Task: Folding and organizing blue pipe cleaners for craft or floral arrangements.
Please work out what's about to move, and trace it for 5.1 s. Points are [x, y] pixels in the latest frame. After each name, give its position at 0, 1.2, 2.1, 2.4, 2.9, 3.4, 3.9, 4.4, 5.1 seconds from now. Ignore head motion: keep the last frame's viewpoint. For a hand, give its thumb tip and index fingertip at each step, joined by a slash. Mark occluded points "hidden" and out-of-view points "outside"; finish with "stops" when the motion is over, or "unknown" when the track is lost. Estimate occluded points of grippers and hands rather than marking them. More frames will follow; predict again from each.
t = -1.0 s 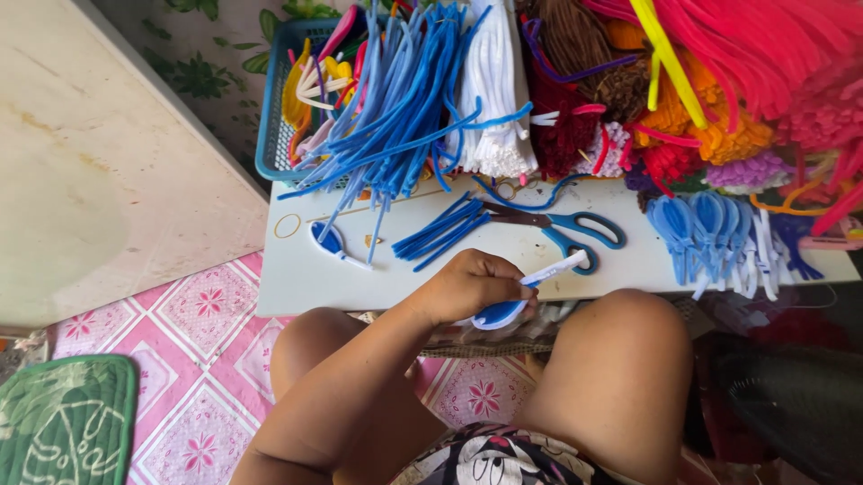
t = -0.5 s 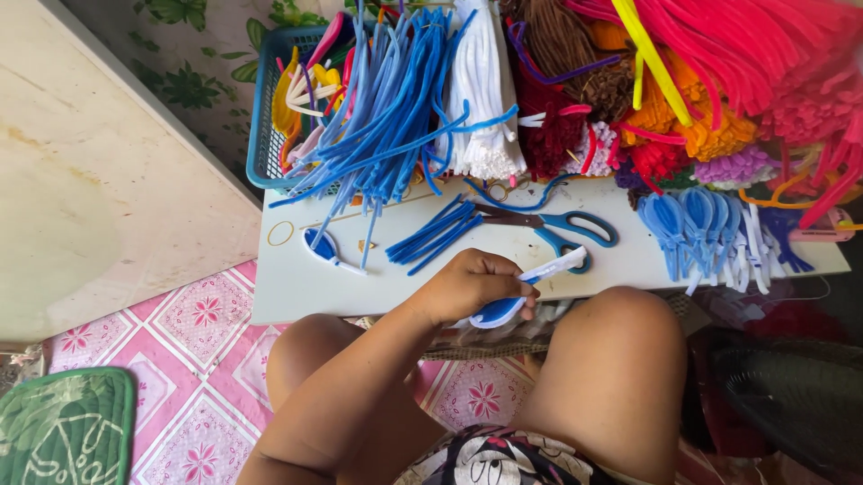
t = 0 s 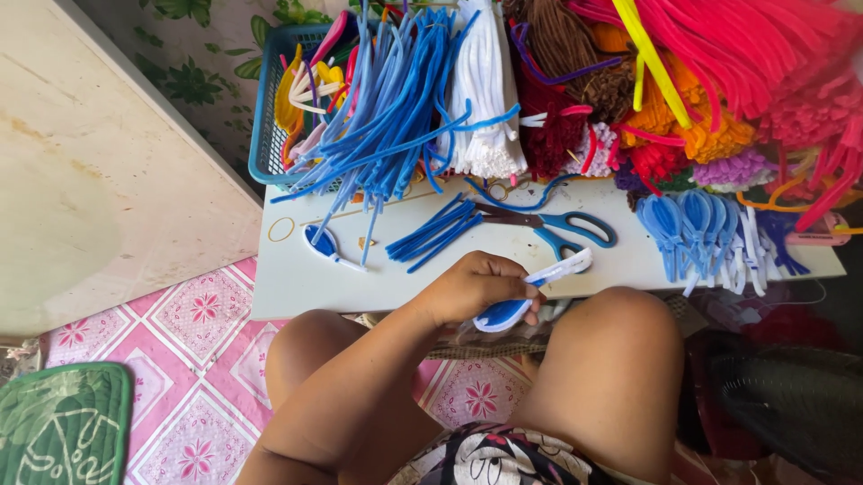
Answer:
blue and white pipe cleaner petal: [507, 310] [516, 291] [537, 316] [517, 312] [525, 303] [533, 294] [529, 312] [520, 334] [372, 289]
left hand: [535, 295]/[542, 308] [508, 300]/[502, 303] [558, 303]/[558, 322] [547, 291]/[547, 312] [534, 342]/[530, 344] [549, 306]/[545, 316] [547, 314]/[536, 329] [541, 340]/[538, 341] [387, 283]/[386, 290]
right hand: [782, 325]/[763, 316] [514, 271]/[526, 274] [557, 293]/[561, 294] [552, 283]/[557, 288] [546, 352]/[553, 350] [557, 305]/[562, 294] [555, 281]/[550, 269] [548, 300]/[532, 294] [536, 279]/[514, 274]

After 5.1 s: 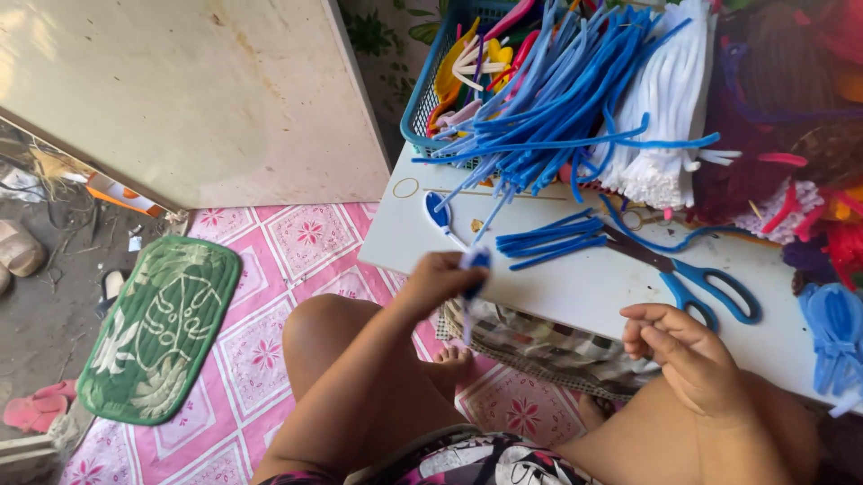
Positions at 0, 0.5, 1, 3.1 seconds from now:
blue and white pipe cleaner petal: [473, 275] [433, 224] hidden [425, 229]
left hand: [490, 275]/[485, 281] [430, 213]/[413, 199] [510, 152]/[514, 134] [517, 84]/[526, 82]
right hand: [649, 329]/[623, 314] [622, 331]/[604, 320] [611, 323]/[601, 316] outside

